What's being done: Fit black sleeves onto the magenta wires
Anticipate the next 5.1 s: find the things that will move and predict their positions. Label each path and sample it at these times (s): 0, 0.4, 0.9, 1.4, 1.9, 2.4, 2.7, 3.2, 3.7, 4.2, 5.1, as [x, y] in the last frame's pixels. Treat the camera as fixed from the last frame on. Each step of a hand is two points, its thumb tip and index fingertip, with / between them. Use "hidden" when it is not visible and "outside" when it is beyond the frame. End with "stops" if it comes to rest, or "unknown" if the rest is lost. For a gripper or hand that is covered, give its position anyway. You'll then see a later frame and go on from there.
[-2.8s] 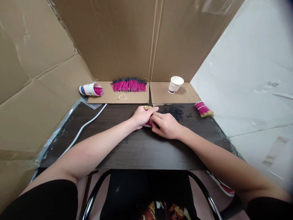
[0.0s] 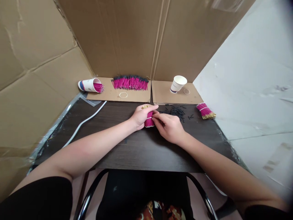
left hand: [161, 106]/[156, 110] [162, 108]/[157, 112] [162, 110]/[156, 113] [162, 111]/[155, 114] [162, 107]/[156, 112] [164, 109]/[156, 114] [164, 110]/[158, 114] [160, 108]/[155, 113] [156, 105]/[158, 106] [156, 104]/[156, 105] [154, 104]/[152, 103]
right hand: [155, 120]/[152, 120] [155, 121]/[152, 121] [156, 122]/[152, 122] [154, 122]/[154, 126] [156, 121]/[153, 120] [156, 122]/[156, 126] [156, 126]/[155, 128] [155, 127]/[154, 129] [159, 120]/[159, 121] [157, 118]/[155, 120] [154, 123]/[154, 123]

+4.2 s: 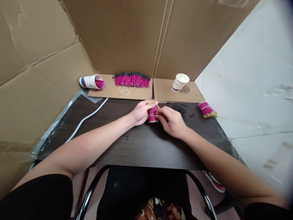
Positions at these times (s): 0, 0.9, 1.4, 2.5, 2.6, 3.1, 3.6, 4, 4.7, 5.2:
bundle of magenta wires with gold tips: [153, 112] [151, 112] [149, 111] [143, 105] [144, 106] [145, 107] [148, 109] stops
white rubber band: [153, 115] [152, 117] [150, 117] [148, 114] [149, 114] [153, 110] [151, 114] [159, 116] [169, 106] [185, 101]
left hand: [158, 102]/[157, 102] [156, 101]/[153, 101] [154, 100]/[149, 100] [143, 92]/[142, 96] [146, 94]/[145, 98] [149, 95]/[148, 100] [153, 97]/[150, 102] [150, 96]/[148, 101] [155, 100]/[150, 102] [155, 101]/[151, 102]
right hand: [159, 115]/[157, 117] [155, 121]/[156, 121] [153, 124]/[153, 124] [156, 123]/[155, 124] [158, 122]/[158, 122] [163, 108]/[165, 113] [152, 116]/[154, 115] [160, 110]/[162, 112] [170, 101]/[171, 104] [185, 92]/[186, 97]

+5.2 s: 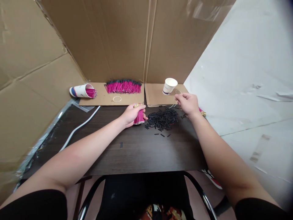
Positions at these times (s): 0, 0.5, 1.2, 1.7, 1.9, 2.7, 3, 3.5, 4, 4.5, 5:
bundle of magenta wires with gold tips: [139, 115] [139, 115] [137, 118] [136, 110] [136, 112] [137, 112] [136, 114] [134, 114] [135, 115] [134, 129] [142, 136]
white rubber band: [174, 104] [186, 92] stops
left hand: [147, 106]/[143, 108] [147, 106]/[143, 108] [146, 113]/[144, 108] [137, 111]/[139, 104] [137, 113]/[140, 106] [146, 117]/[140, 105] [137, 113]/[135, 107] [139, 127]/[136, 107] [139, 127]/[136, 111] [140, 141]/[135, 125] [148, 150]/[143, 132]
right hand: [174, 95]/[176, 100] [176, 97]/[185, 85] [166, 108]/[167, 111] [164, 108]/[166, 111] stops

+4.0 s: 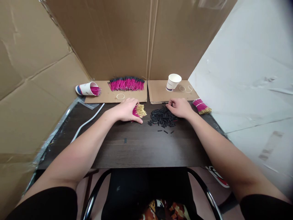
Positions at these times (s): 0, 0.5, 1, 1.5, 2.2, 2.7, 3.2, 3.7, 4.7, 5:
bundle of magenta wires with gold tips: [138, 111] [137, 125] [145, 132] [151, 132] [148, 131] stops
left hand: [142, 123]/[139, 108] [144, 137]/[138, 122] [151, 146]/[146, 128] [161, 144]/[154, 128] [156, 142]/[156, 124] [153, 121]/[154, 117] [151, 119]/[153, 116] stops
right hand: [167, 105]/[170, 108] [167, 106]/[170, 108] [167, 106]/[170, 108] [168, 105]/[170, 106] [163, 141]/[166, 144] [165, 142]/[165, 144] [175, 157]/[168, 154] [183, 163]/[176, 149] [182, 115]/[185, 113] [194, 125]/[191, 120]

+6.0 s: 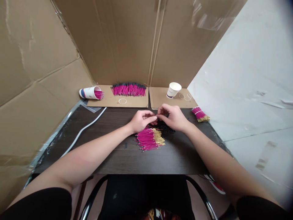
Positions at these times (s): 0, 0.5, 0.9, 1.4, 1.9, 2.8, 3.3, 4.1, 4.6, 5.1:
single magenta wire: hidden hidden hidden [177, 123] [166, 113] [158, 111] [158, 112] stops
left hand: [158, 118]/[157, 119] [159, 118]/[155, 119] [158, 117]/[154, 118] [157, 116]/[154, 117] [155, 111]/[152, 114] [150, 108]/[149, 112] [152, 108]/[150, 112] stops
right hand: [157, 115]/[160, 116] [164, 124]/[168, 122] [176, 127]/[177, 129] [179, 129]/[180, 130] [170, 120]/[173, 120] [165, 114]/[166, 117] [165, 115]/[165, 118] [164, 115]/[164, 119] stops

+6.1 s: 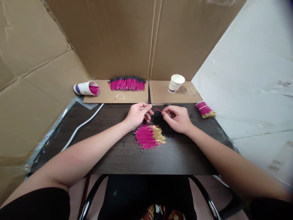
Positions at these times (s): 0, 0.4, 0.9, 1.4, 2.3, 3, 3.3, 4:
single magenta wire: [157, 109] [157, 109] [157, 109] [158, 109] [158, 106] [156, 108] [150, 104] [134, 101]
left hand: [153, 105]/[151, 109] [153, 105]/[151, 109] [152, 105]/[152, 108] [153, 105]/[151, 110] [151, 112]/[153, 110] [160, 112]/[158, 114] [154, 108]/[152, 112] [134, 106]/[132, 109]
right hand: [163, 113]/[164, 117] [164, 113]/[164, 116] [163, 113]/[163, 116] [163, 113]/[164, 115] [162, 110]/[162, 113] [156, 116]/[156, 116] [157, 116]/[156, 117] [157, 125]/[154, 124]

